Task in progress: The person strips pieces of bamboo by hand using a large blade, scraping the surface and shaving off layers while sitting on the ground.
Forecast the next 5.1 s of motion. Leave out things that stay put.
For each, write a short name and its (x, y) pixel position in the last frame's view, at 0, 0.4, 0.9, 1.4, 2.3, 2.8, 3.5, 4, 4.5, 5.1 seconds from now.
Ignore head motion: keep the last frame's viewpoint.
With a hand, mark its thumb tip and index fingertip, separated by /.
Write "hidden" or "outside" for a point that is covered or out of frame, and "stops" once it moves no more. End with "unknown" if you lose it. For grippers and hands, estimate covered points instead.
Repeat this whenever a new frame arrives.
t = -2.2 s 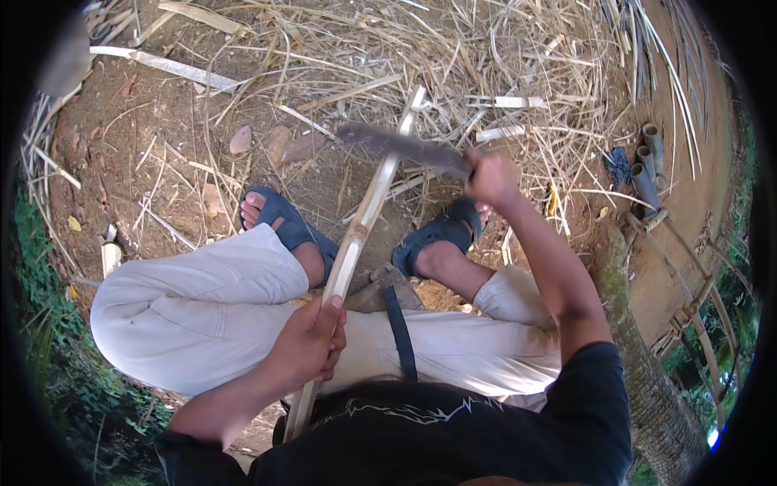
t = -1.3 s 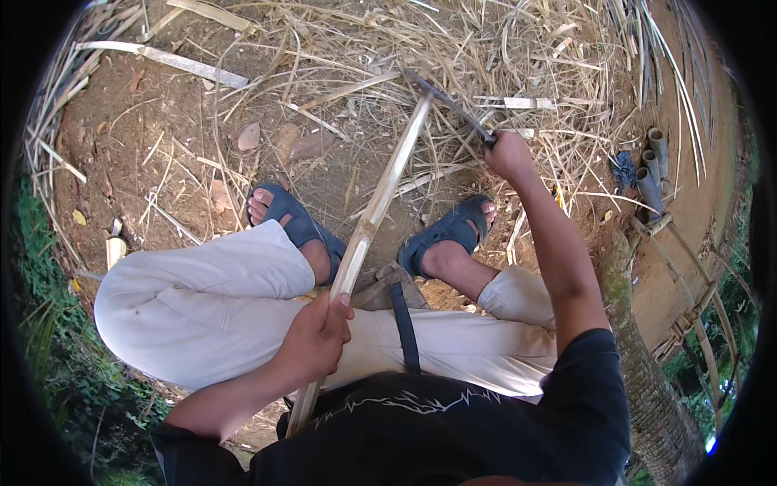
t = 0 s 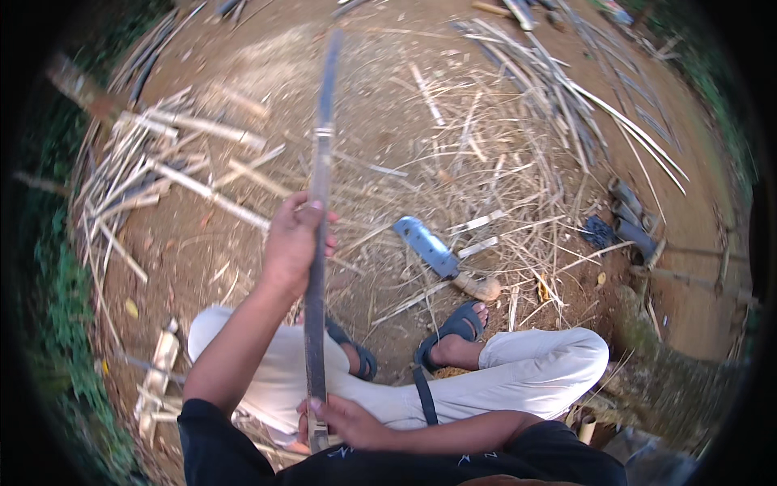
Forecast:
thin dark-skinned bamboo strip: (318, 225) (400, 188) (368, 158) (295, 191) (256, 193) (246, 188) (312, 143) hidden hidden hidden
left hand: (322, 202)/(323, 196) (281, 167)/(292, 167) (353, 159)/(385, 181) (269, 142)/(291, 162) (214, 155)/(234, 159) (201, 153)/(222, 159) (339, 175)/(329, 184) (359, 175)/(352, 178) (349, 166)/(345, 167) (311, 151)/(308, 153)
right hand: (319, 394)/(304, 402) (390, 257)/(380, 273) (384, 282)/(391, 297) (359, 314)/(364, 315) (345, 269)/(327, 270) (324, 304)/(322, 302) (415, 303)/(422, 300) (631, 111)/(644, 116) (319, 223)/(320, 215) (273, 230)/(279, 226)

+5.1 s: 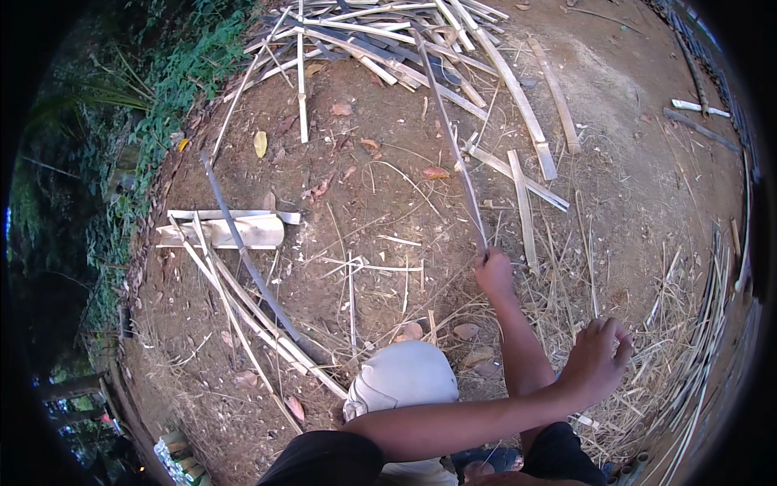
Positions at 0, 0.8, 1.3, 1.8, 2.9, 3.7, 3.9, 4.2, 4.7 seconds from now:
thick dark-skinned bamboo slat with nodes: (454, 146) (465, 167) (508, 182) (460, 222) (566, 192) (632, 322) (676, 345) (672, 331) (582, 346)
left hand: (622, 347)/(619, 339) (629, 364)/(625, 355) (627, 358)/(620, 348) (630, 369)/(624, 361) (600, 160)/(547, 131) (678, 346)/(642, 342) (693, 314)/(654, 289) (698, 260)/(659, 238) (701, 204)/(684, 232)
right hand: (480, 258)/(488, 260) (492, 288)/(504, 277) (542, 289)/(551, 277) (452, 317)/(457, 319) (520, 336)/(506, 348) (514, 414)/(513, 419) (505, 436)/(510, 447) (506, 430)/(515, 441) (475, 449)/(490, 451)

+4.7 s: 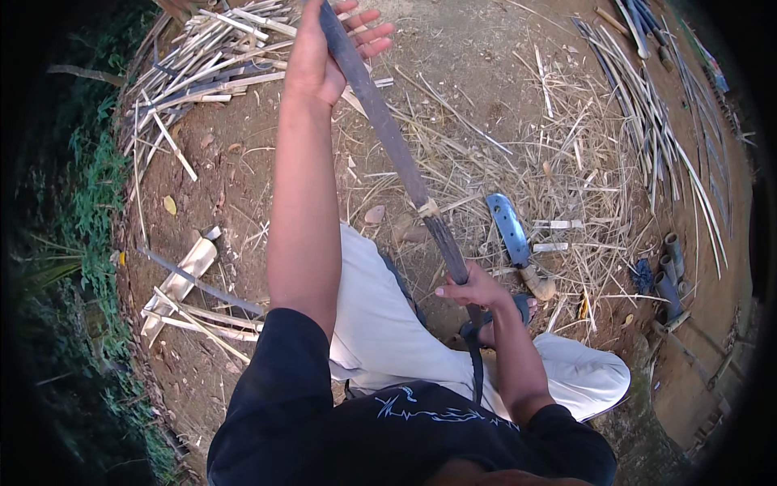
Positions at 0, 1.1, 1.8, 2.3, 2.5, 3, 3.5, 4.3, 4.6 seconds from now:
large cleaver with perforated blade and wooden handle: (514, 241) (512, 242) (527, 242) (633, 197) (519, 210) (525, 185) (530, 195) (631, 152) (528, 205)
thick dark-skinned bamboo slat with nodes: (379, 115) (444, 101) (466, 80) (525, 71) (528, 80) (502, 79) (521, 74) (542, 71) (532, 76)
left hand: outside outside/(401, 45) outside/(460, 36) (569, 32)/(550, 90) (566, 40)/(555, 94) (543, 41)/(547, 87) (546, 41)/(550, 82) (562, 58)/(549, 68) (555, 42)/(547, 74)
right hand: (438, 292)/(459, 288) (523, 279)/(536, 271) (525, 278)/(534, 280) (550, 269)/(556, 257) (512, 232)/(514, 235) (515, 222)/(519, 231) (519, 220)/(523, 232) (591, 209)/(575, 225) (520, 215)/(527, 221)

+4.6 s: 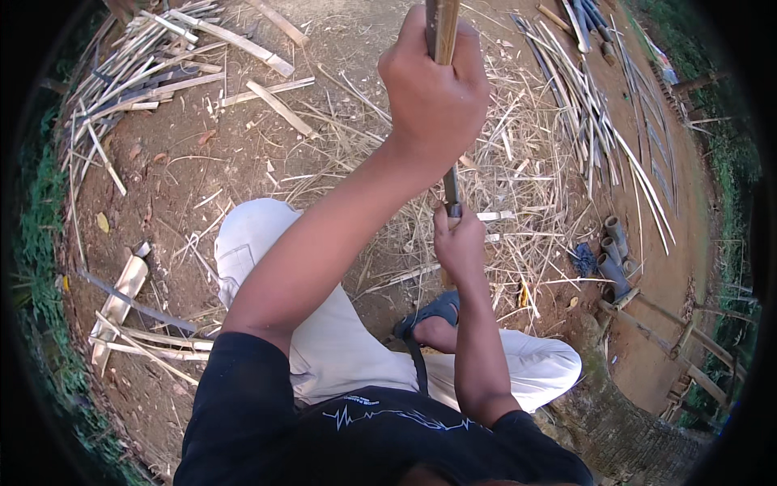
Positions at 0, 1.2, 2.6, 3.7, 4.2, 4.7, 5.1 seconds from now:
large cleaver with perforated blade and wooden handle: (452, 191) (455, 191) (451, 209) (413, 185) (446, 196) (438, 183) (450, 185)
thick dark-skinned bamboo slat with nodes: (441, 49) hidden (312, 113) (418, 170) (439, 196) (432, 173) (425, 163)
right hand: (444, 201)/(452, 207) (445, 213)/(451, 221) (440, 232)/(442, 242) (418, 242)/(430, 237) (441, 239)/(446, 238) (441, 229)/(448, 228) (453, 222)/(457, 224)

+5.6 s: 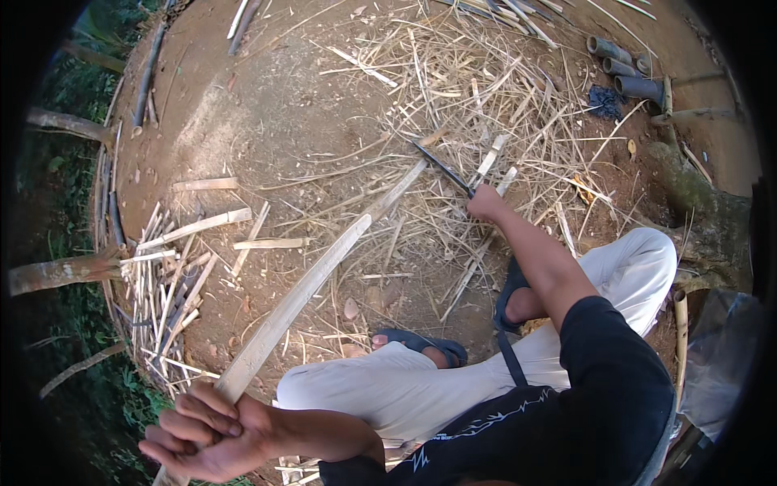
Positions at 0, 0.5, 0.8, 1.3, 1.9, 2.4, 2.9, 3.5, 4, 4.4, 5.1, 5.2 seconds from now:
large cleaver with perforated blade and wooden handle: (452, 175) (418, 210) (427, 211) (456, 183) (427, 228) (401, 212) (430, 189) (480, 212) (481, 214) (479, 205) (440, 249) (414, 263)
thick dark-skinned bamboo slat with nodes: (300, 295) (297, 305) (291, 303) (284, 301) (252, 310) (249, 324) (252, 313) (291, 343) (293, 338) (280, 323) (289, 337) (291, 341)
left hand: (144, 443)/(196, 450) (151, 434)/(203, 443) (150, 423)/(200, 435) (144, 405)/(183, 416) (153, 445)/(157, 392) (154, 432)/(164, 381) (145, 438)/(156, 389) (139, 451)/(158, 422) (128, 439)/(147, 411) (124, 416)/(133, 386) (162, 470)/(157, 439) (167, 473)/(163, 448)
right hand: (467, 201)/(474, 202) (442, 252)/(447, 246) (455, 231)/(462, 228) (468, 211)/(476, 209) (443, 264)/(452, 259) (429, 253)/(436, 244) (458, 220)/(466, 215) (490, 249)/(496, 248) (495, 241)/(504, 240) (500, 235)/(510, 233) (461, 299)/(468, 290) (456, 308)/(462, 296)

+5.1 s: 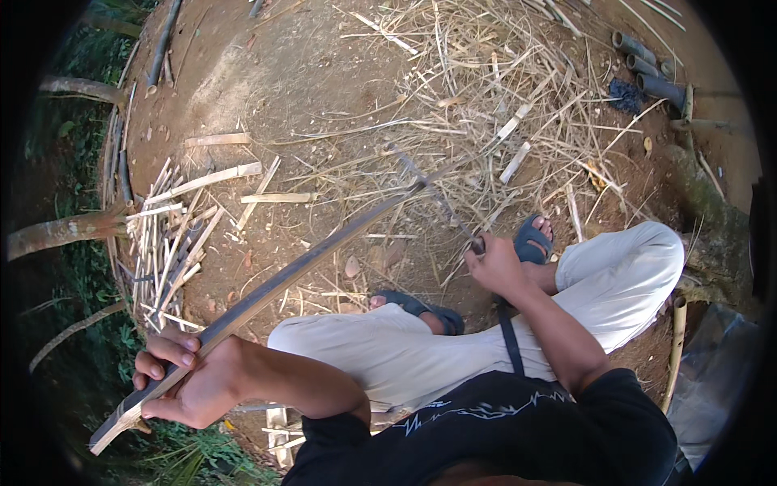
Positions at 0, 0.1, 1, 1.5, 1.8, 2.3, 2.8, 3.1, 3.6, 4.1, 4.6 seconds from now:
large cleaver with perforated blade and wooden handle: (448, 210) (421, 221) (480, 182) (479, 184) (343, 267) (424, 214) (492, 188) (369, 242) (445, 207) (432, 206) (461, 196)
thick dark-skinned bamboo slat with nodes: (285, 277) (287, 281) (268, 261) (270, 261) (266, 273) (272, 285) (293, 284) (288, 272) (299, 271) (300, 268) (304, 262)
left hand: (137, 407)/(137, 374) (141, 410)/(141, 383) (123, 371)/(130, 343) (127, 373)/(137, 343) (122, 397)/(137, 363) (133, 444)/(151, 378) (149, 464)/(157, 400) (128, 439)/(144, 387) (132, 436)/(148, 397) (139, 434)/(147, 396) (131, 419)/(144, 383)
right hand: (465, 263)/(472, 255) (459, 271)/(466, 260) (490, 214)/(502, 219) (481, 221)/(491, 223) (413, 278)/(421, 270) (448, 258)/(457, 253) (492, 225)/(501, 225) (432, 271)/(438, 257) (455, 252)/(464, 245) (457, 253)/(464, 244) (477, 228)/(481, 226)

